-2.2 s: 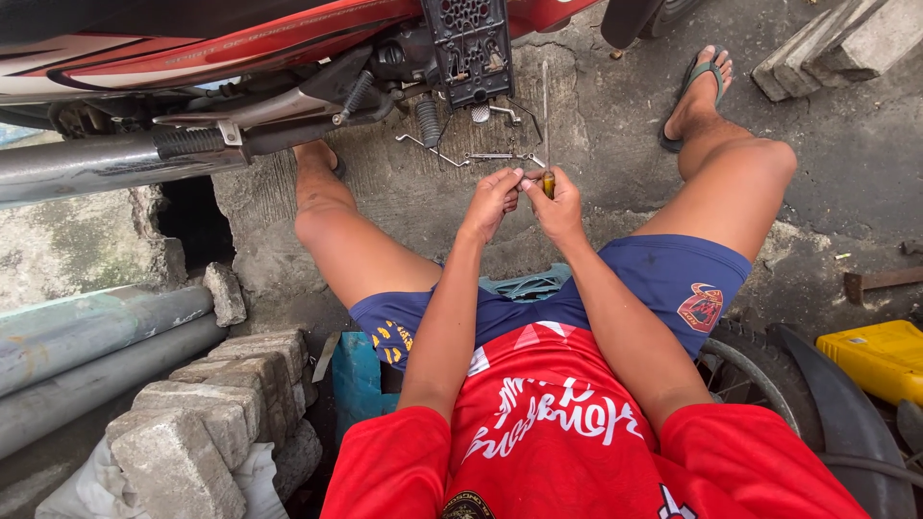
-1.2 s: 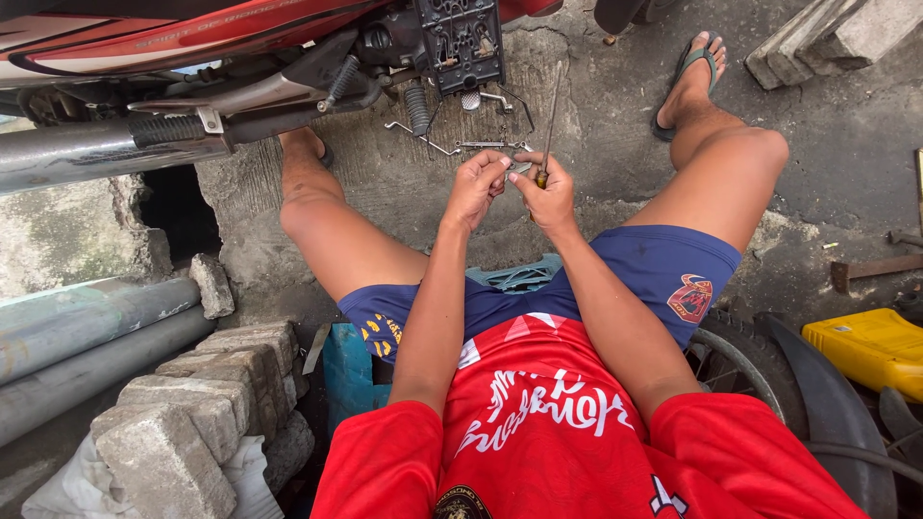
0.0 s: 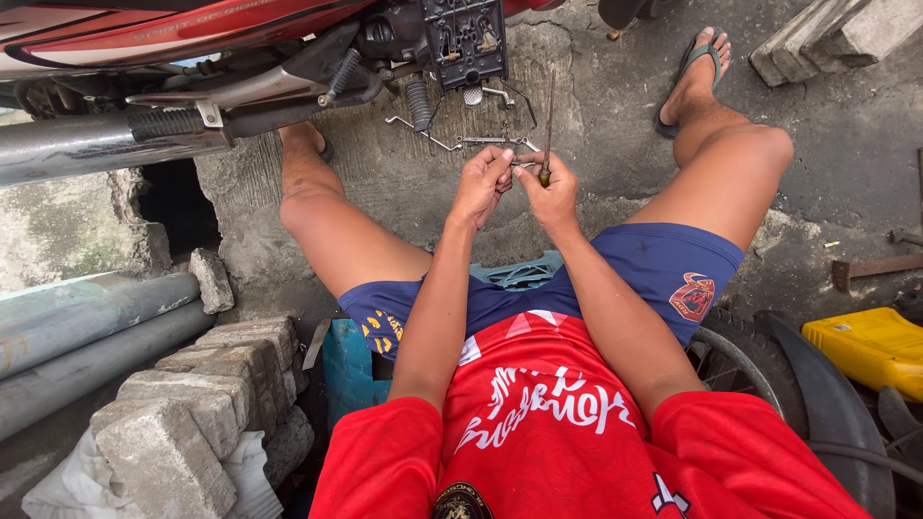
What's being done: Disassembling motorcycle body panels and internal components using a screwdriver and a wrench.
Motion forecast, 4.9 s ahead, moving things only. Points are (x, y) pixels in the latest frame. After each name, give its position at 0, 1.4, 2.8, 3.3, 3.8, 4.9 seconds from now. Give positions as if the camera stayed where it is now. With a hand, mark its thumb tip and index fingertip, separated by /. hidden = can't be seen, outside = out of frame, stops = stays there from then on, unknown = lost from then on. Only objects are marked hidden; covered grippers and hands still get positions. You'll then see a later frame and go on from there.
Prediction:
yellow-handled screwdriver: (548, 136) (551, 132) (545, 132) (585, 113) (644, 112) (621, 141)
left hand: (510, 151)/(510, 160) (515, 152)/(514, 157) (516, 160)/(516, 163) (477, 159)/(481, 167) (458, 155)/(460, 171) (523, 112)/(526, 115)
right hand: (518, 168)/(523, 159) (525, 164)/(524, 158) (520, 167)/(521, 160) (553, 150)/(549, 144) (610, 122)/(606, 120) (591, 166)/(594, 155)

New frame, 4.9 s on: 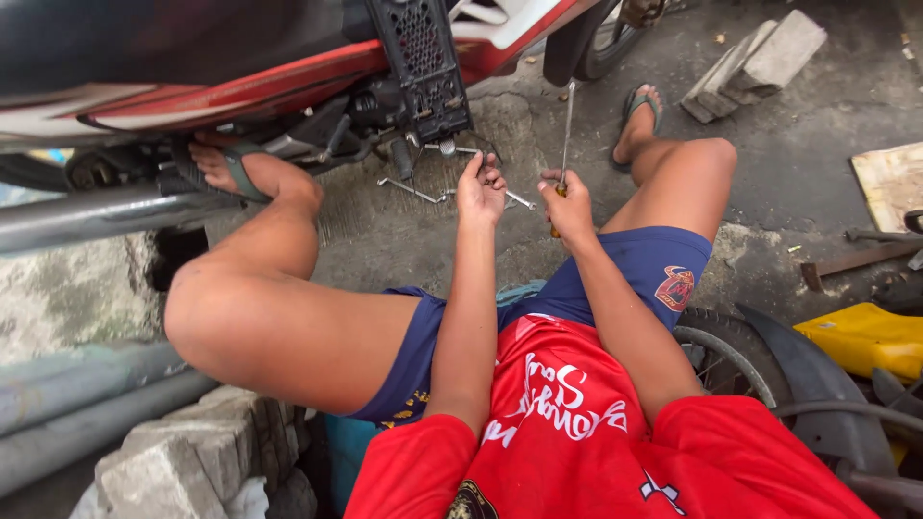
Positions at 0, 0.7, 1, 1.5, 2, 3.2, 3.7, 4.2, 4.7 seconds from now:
yellow-handled screwdriver: (564, 161) outside outside outside (399, 16) outside outside outside outside
small metal washer: hidden hidden hidden outside hidden (408, 2) (409, 5) hidden hidden
left hand: (484, 152)/(487, 154) outside outside/(354, 10) outside (392, 22)/(404, 24) (399, 4)/(402, 2) (407, 2)/(411, 1) (411, 4)/(415, 2) outside/(419, 0)
right hand: (543, 185)/(545, 176) (485, 47)/(481, 41) (460, 33)/(458, 29) (433, 25)/(430, 20) (410, 43)/(406, 31) outside (422, 1)/outside (418, 15)/(422, 8) (425, 2)/outside

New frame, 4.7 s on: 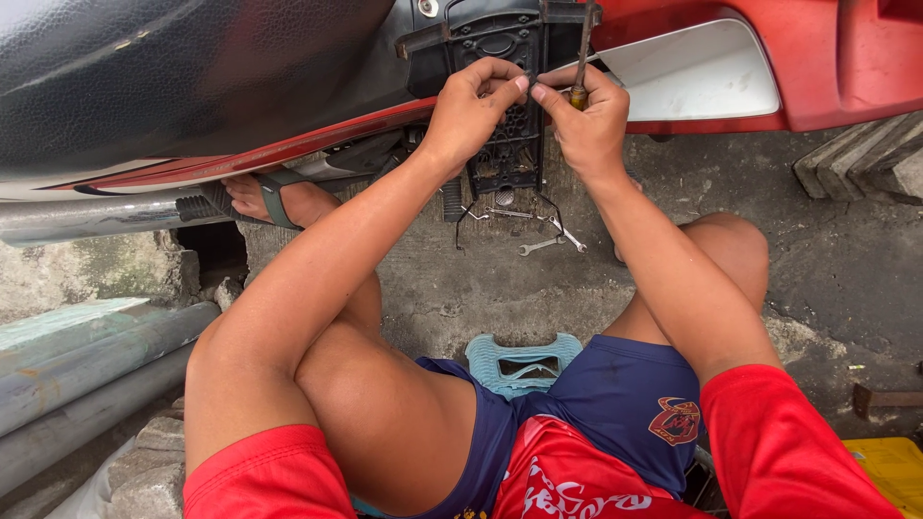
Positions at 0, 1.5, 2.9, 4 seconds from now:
yellow-handled screwdriver: (583, 61) (596, 79) (572, 118) (581, 81)
small metal screw: (529, 87) (524, 37) (521, 41) (528, 35)
left hand: (526, 83)/(527, 83) (522, 46)/(520, 38) (523, 38)/(525, 26) (525, 40)/(522, 30)
right hand: (534, 86)/(543, 84) (582, 130)/(575, 123) (600, 167)/(595, 134) (601, 99)/(604, 91)

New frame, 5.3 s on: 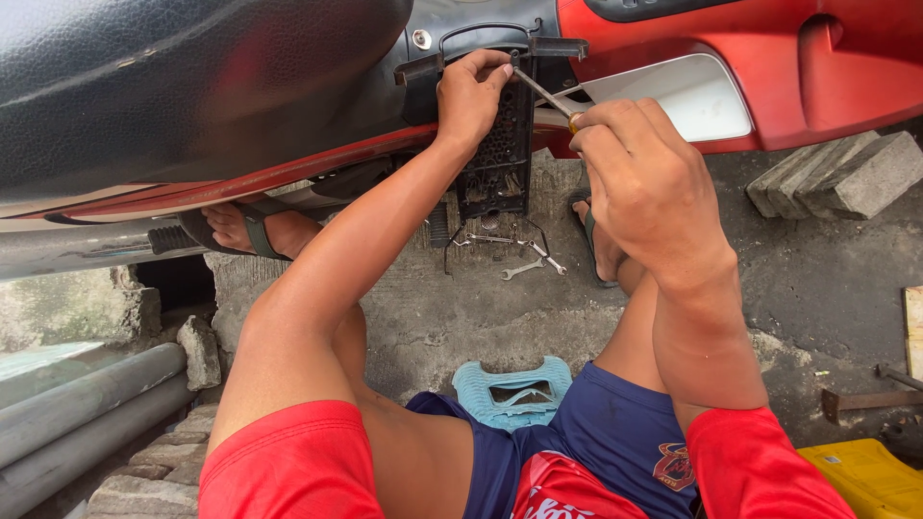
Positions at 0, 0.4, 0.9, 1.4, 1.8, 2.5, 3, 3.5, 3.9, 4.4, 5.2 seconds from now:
yellow-handled screwdriver: (562, 110) (561, 115) (562, 120) (549, 131) (543, 130) (551, 134) (616, 142) (637, 130) (631, 132) (622, 134) (618, 128)
right hand: (599, 129)/(588, 151) (607, 148)/(592, 149) (553, 135)/(596, 124) (539, 156)/(576, 151) (557, 160)/(561, 148) (559, 162)/(579, 158) (645, 121)/(674, 138) (675, 108)/(704, 130) (667, 112)/(695, 131) (652, 111)/(683, 132) (643, 114)/(672, 131)

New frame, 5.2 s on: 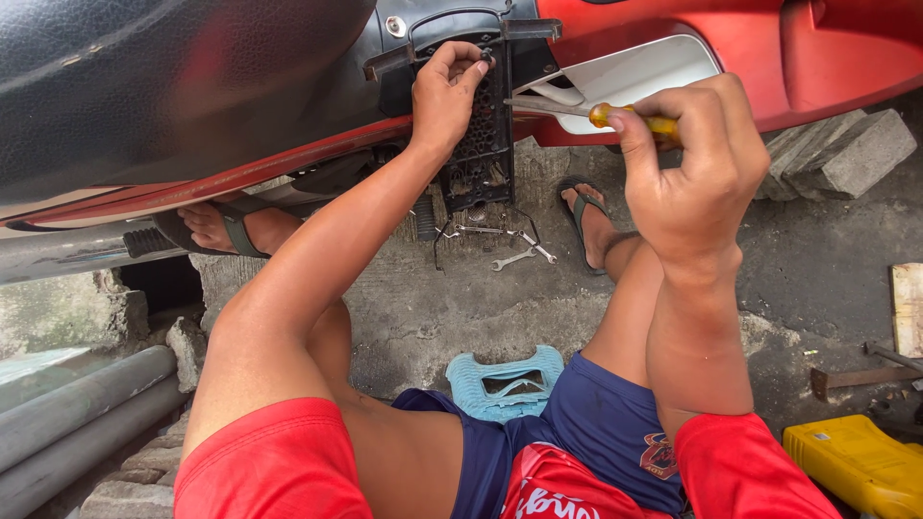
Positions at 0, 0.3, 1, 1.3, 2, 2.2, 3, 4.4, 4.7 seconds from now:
yellow-handled screwdriver: (594, 114) (585, 113) (580, 117) (581, 117) (590, 117) (587, 118) (582, 121) (553, 92) (552, 91)
right hand: (620, 98)/(649, 116) (605, 103)/(634, 117) (601, 105)/(628, 118) (599, 106)/(625, 119) (605, 107)/(632, 120) (602, 106)/(630, 122) (597, 109)/(623, 126) (569, 109)/(579, 119) (570, 108)/(579, 119)

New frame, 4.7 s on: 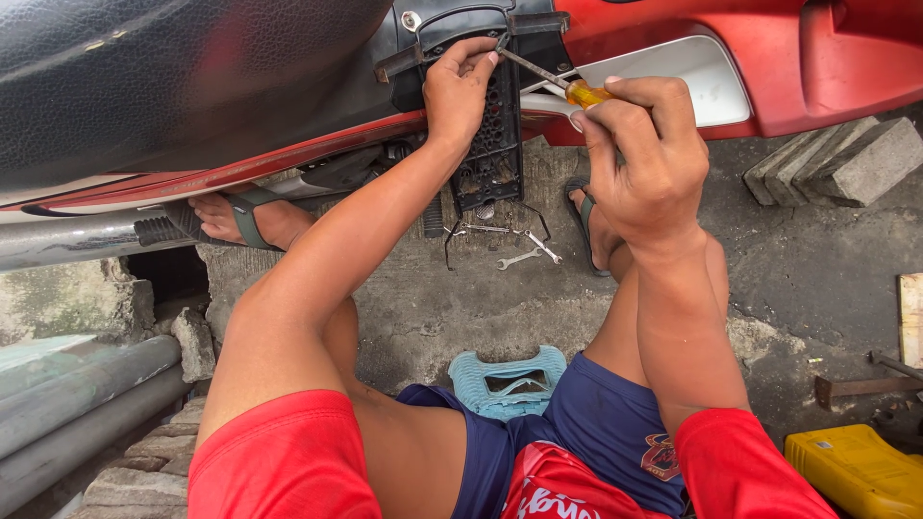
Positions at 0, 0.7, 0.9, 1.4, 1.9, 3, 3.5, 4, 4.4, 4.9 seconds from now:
yellow-handled screwdriver: (568, 88) (564, 91) (565, 91) (555, 95) (562, 104) (563, 103) (564, 106) (564, 105) (560, 108) (558, 110)
right hand: (586, 105)/(594, 116) (581, 107)/(591, 119) (581, 107)/(591, 119) (593, 130)/(559, 120) (568, 120)/(596, 104) (577, 139)/(600, 88) (567, 136)/(598, 87) (566, 127)/(596, 96) (569, 131)/(591, 105) (575, 145)/(584, 102)

